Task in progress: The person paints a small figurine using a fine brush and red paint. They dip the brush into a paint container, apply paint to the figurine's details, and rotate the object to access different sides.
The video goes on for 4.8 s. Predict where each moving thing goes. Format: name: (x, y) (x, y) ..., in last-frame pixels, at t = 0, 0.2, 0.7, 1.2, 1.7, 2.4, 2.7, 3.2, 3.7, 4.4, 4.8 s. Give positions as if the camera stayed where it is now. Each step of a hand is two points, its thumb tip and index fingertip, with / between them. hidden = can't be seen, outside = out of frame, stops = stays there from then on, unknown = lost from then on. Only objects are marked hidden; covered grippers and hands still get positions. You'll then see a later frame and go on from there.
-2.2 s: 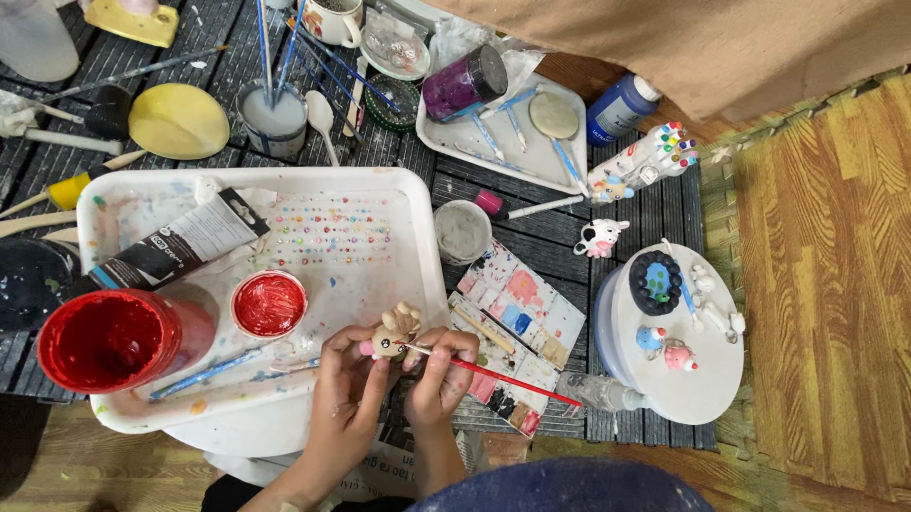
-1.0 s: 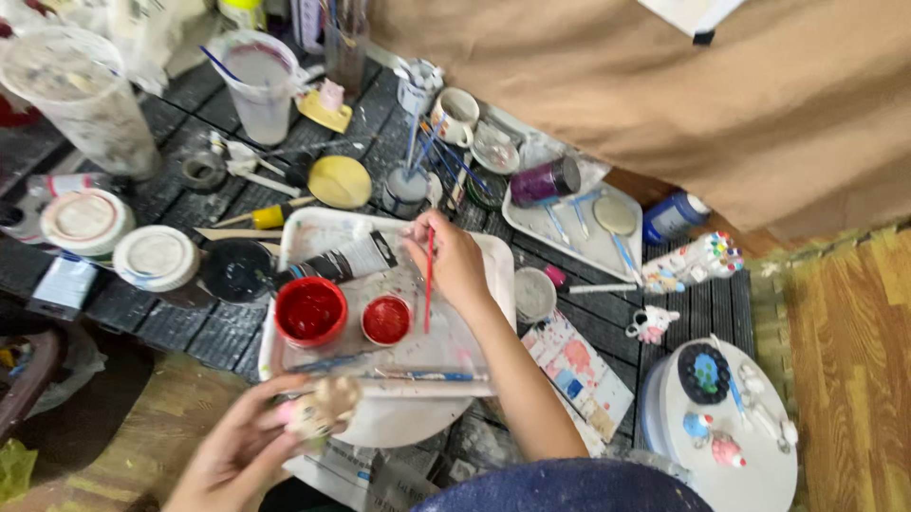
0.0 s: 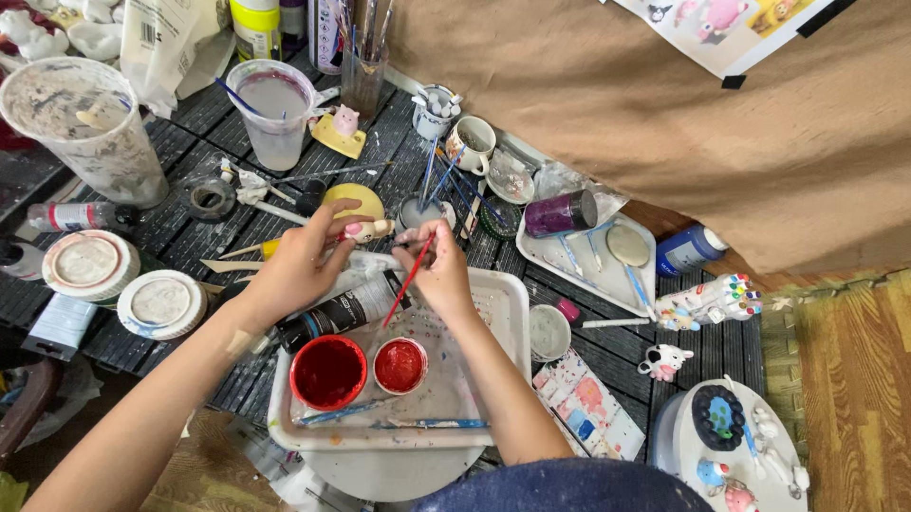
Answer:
small beige and pink figurine: (369, 229) (374, 238) (378, 245) (365, 227) stops
fine red paintbrush: (408, 277) (409, 274) (415, 279) (393, 300) (411, 290) stops
right hand: (394, 251)/(418, 240) (399, 248)/(419, 238) (397, 254)/(420, 242) (373, 265)/(404, 255) (379, 253)/(413, 248) stops

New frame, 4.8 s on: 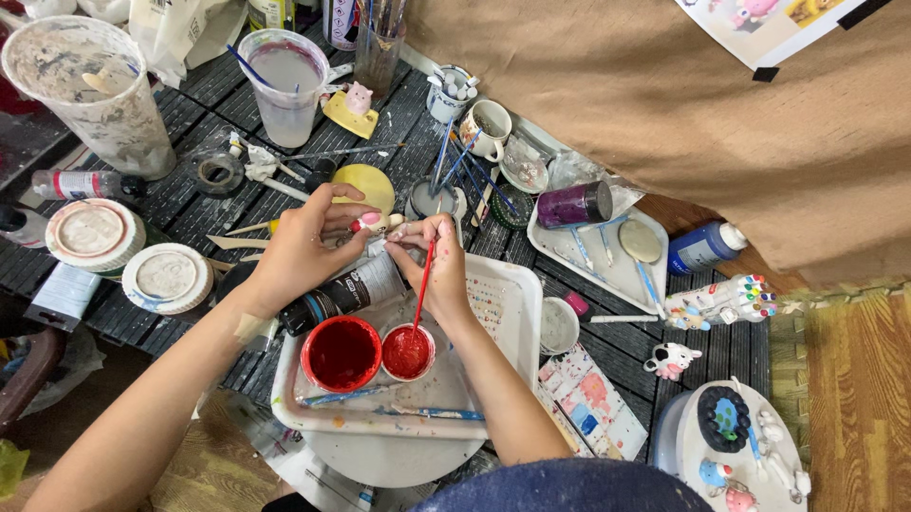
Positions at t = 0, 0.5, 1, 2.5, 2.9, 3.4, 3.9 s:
left hand: (367, 237)/(360, 196) (367, 237)/(360, 196) (368, 238)/(361, 197) (352, 218)/(338, 184) (354, 222)/(339, 186) (353, 222)/(338, 186) (360, 230)/(343, 192)

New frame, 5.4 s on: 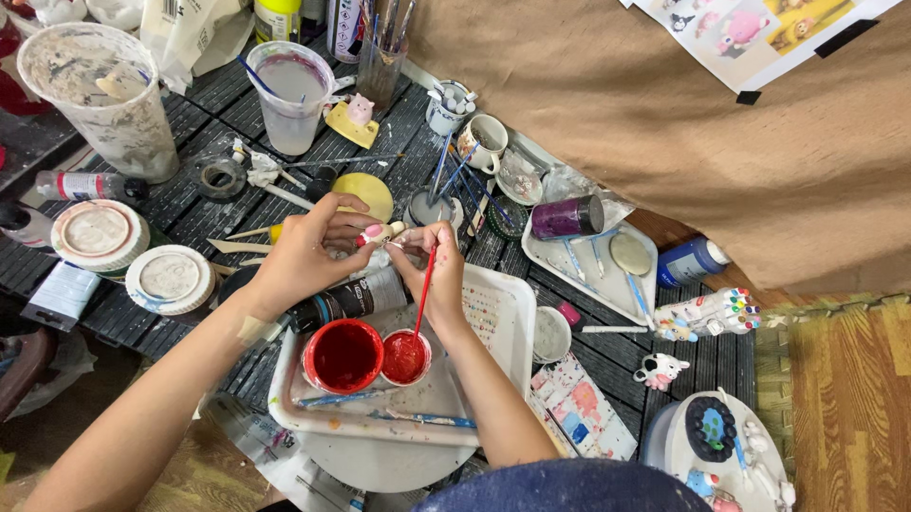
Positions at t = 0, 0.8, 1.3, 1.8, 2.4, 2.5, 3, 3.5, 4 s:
small beige and pink figurine: (380, 232) (379, 231) (377, 229) (349, 190) (495, 501) outside outside outside (446, 490)
fine red paintbrush: (426, 287) (426, 289) (431, 289) (481, 329) outside outside outside outside (588, 384)
crumpled white tissue: (376, 260) (375, 261) (378, 262) (382, 292) stops
left hand: (371, 251)/(364, 209) (369, 251)/(363, 207) (366, 241)/(353, 203) (327, 208)/(305, 163) (475, 509)/(485, 474) outside/(510, 506) outside outside outside/(441, 474)
right hand: (389, 246)/(424, 246) (388, 252)/(422, 248) (395, 254)/(425, 251) (446, 287)/(454, 268) (607, 491)/(593, 488) (600, 510)/(591, 505) outside outside (528, 380)/(534, 385)

